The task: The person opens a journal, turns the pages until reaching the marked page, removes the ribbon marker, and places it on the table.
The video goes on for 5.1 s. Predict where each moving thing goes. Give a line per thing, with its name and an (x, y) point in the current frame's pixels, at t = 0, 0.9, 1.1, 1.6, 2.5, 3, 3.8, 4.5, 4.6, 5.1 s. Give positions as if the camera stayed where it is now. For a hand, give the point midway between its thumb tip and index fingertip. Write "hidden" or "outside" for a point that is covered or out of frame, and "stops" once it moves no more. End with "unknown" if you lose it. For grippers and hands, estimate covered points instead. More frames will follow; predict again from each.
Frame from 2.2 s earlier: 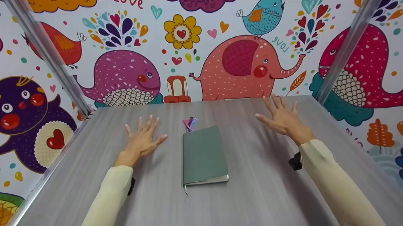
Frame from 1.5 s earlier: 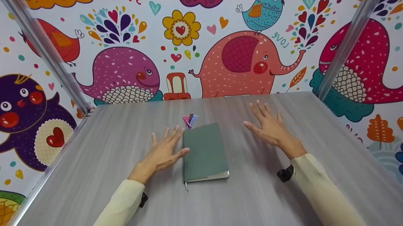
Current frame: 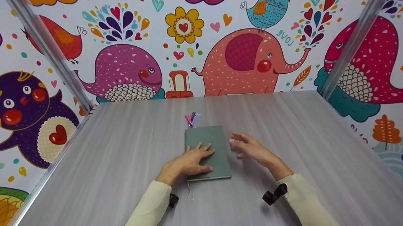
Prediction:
green journal: (207, 153) (207, 153) (208, 153) (207, 152) (206, 151) (206, 151) (197, 151) (188, 152) stops
left hand: (214, 162) (214, 164) (214, 164) (215, 161) (217, 143) (208, 138) (180, 142) (164, 150) (163, 152) (165, 161)
right hand: (230, 140) (225, 155) (224, 156) (225, 153) (221, 141) (213, 151) (209, 167) (212, 171) stops

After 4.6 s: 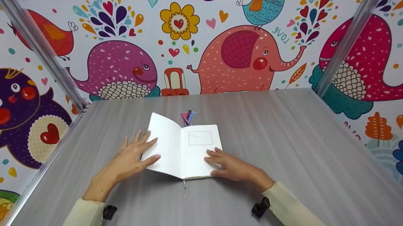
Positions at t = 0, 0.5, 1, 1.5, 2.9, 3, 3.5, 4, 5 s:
left hand: (159, 151) (160, 160) (169, 164) (181, 159) unknown

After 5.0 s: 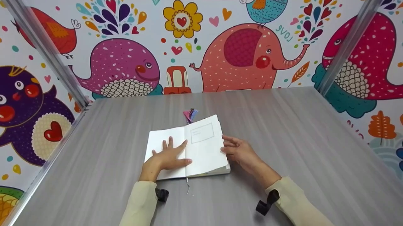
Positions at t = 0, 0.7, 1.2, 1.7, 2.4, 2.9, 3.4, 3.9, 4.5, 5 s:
right hand: (221, 146) (216, 142) (198, 141) (183, 157) (184, 172) unknown

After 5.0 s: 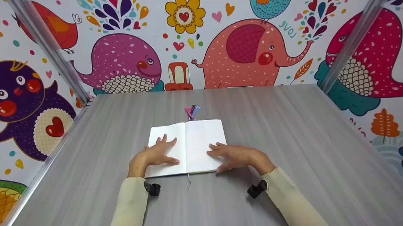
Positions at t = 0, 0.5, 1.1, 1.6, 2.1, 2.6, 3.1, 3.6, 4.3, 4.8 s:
right hand: (213, 165) (212, 164) (218, 156) (221, 137) (217, 136) (217, 138) (213, 135) (196, 129) (178, 149) (179, 163)

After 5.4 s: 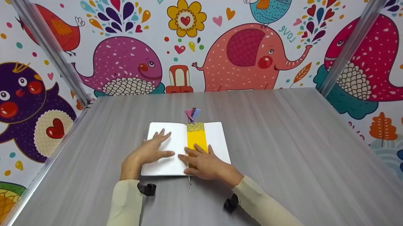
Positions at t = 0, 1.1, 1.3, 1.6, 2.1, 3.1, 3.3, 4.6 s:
yellow bookmark with purple tassel: (197, 143) (197, 143) (197, 143) (197, 143) (198, 148) (200, 148) (200, 148) (229, 123)

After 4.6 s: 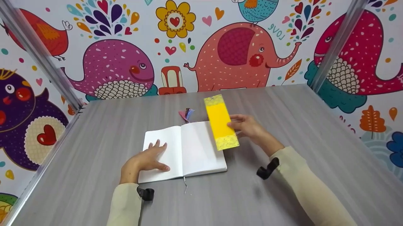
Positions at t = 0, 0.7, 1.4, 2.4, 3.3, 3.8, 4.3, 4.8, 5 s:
yellow bookmark with purple tassel: (221, 122) (239, 116) (243, 136) stops
right hand: (227, 123) (247, 117) (250, 137) (227, 137) (215, 146) (215, 144) (213, 141) (210, 133) (205, 133)

